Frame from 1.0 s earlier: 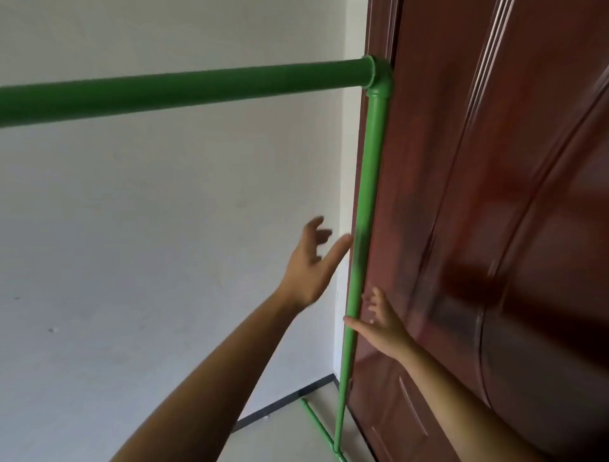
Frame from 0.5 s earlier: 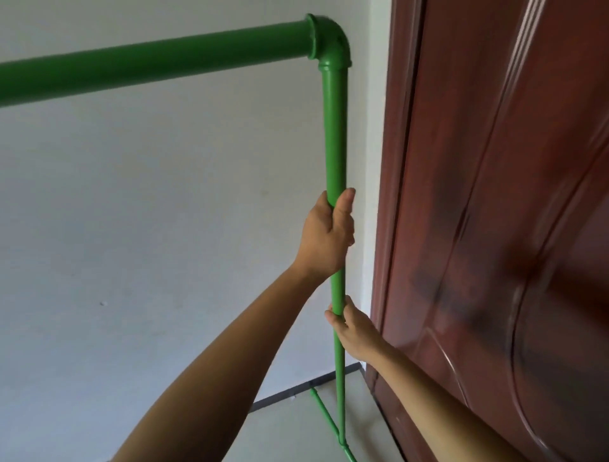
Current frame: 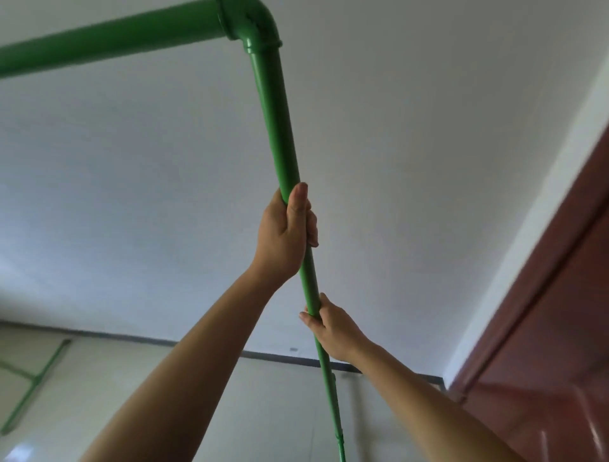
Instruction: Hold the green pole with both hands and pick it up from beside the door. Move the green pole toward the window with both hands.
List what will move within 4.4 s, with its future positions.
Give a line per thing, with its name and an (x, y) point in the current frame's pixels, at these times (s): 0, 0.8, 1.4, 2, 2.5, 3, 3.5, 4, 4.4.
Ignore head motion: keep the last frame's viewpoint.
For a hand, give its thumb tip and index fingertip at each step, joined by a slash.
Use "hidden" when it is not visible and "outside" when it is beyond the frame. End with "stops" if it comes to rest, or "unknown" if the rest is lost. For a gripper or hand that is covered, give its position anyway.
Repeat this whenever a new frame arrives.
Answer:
green pipe clothes rack: (289, 181) (327, 179) (302, 175) (315, 147) (316, 157) (234, 175) (88, 226) (50, 213) (21, 197)
left hand: (300, 184)/(308, 209) (333, 184)/(333, 211) (318, 158)/(332, 191) (242, 15)/(242, 12) (231, 17)/outside (122, 38)/(119, 20) outside/(19, 122) outside outside
right hand: (302, 311)/(313, 316) (319, 303)/(325, 308) (304, 301)/(313, 304) (302, 272)/(321, 287) (297, 311)/(319, 316) (250, 317)/(266, 318) (148, 331)/(171, 338) (91, 297)/(113, 297) (62, 280)/(80, 278)

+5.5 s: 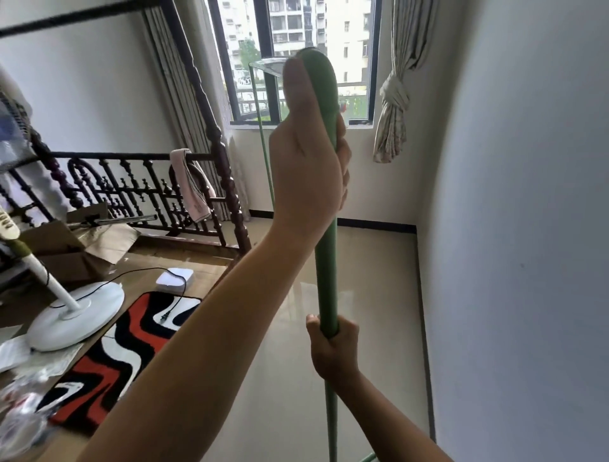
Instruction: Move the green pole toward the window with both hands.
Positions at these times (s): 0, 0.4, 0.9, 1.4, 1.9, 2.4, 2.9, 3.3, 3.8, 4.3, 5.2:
green pipe clothes rack: (326, 252) (366, 196) (350, 164) (369, 139) (379, 124) (374, 114) (363, 107) (361, 103) (349, 100) (351, 95) (376, 107)
left hand: (296, 80)/(347, 141) (363, 67)/(394, 107) (342, 68)/(364, 90) (369, 61)/(384, 80) (382, 62)/(391, 74) (376, 61)/(380, 72) (363, 61)/(367, 70) (363, 58)/(365, 68) (350, 59)/(354, 69) (360, 81)/(359, 87) (380, 78)/(378, 84)
right hand: (309, 312)/(321, 342) (344, 259)/(359, 276) (336, 221)/(346, 228) (354, 188)/(364, 199) (365, 166)/(376, 169) (363, 149)/(369, 155) (352, 139)/(360, 143) (352, 136)/(359, 135) (343, 132)/(350, 131) (347, 143)/(353, 150) (368, 127)/(374, 132)

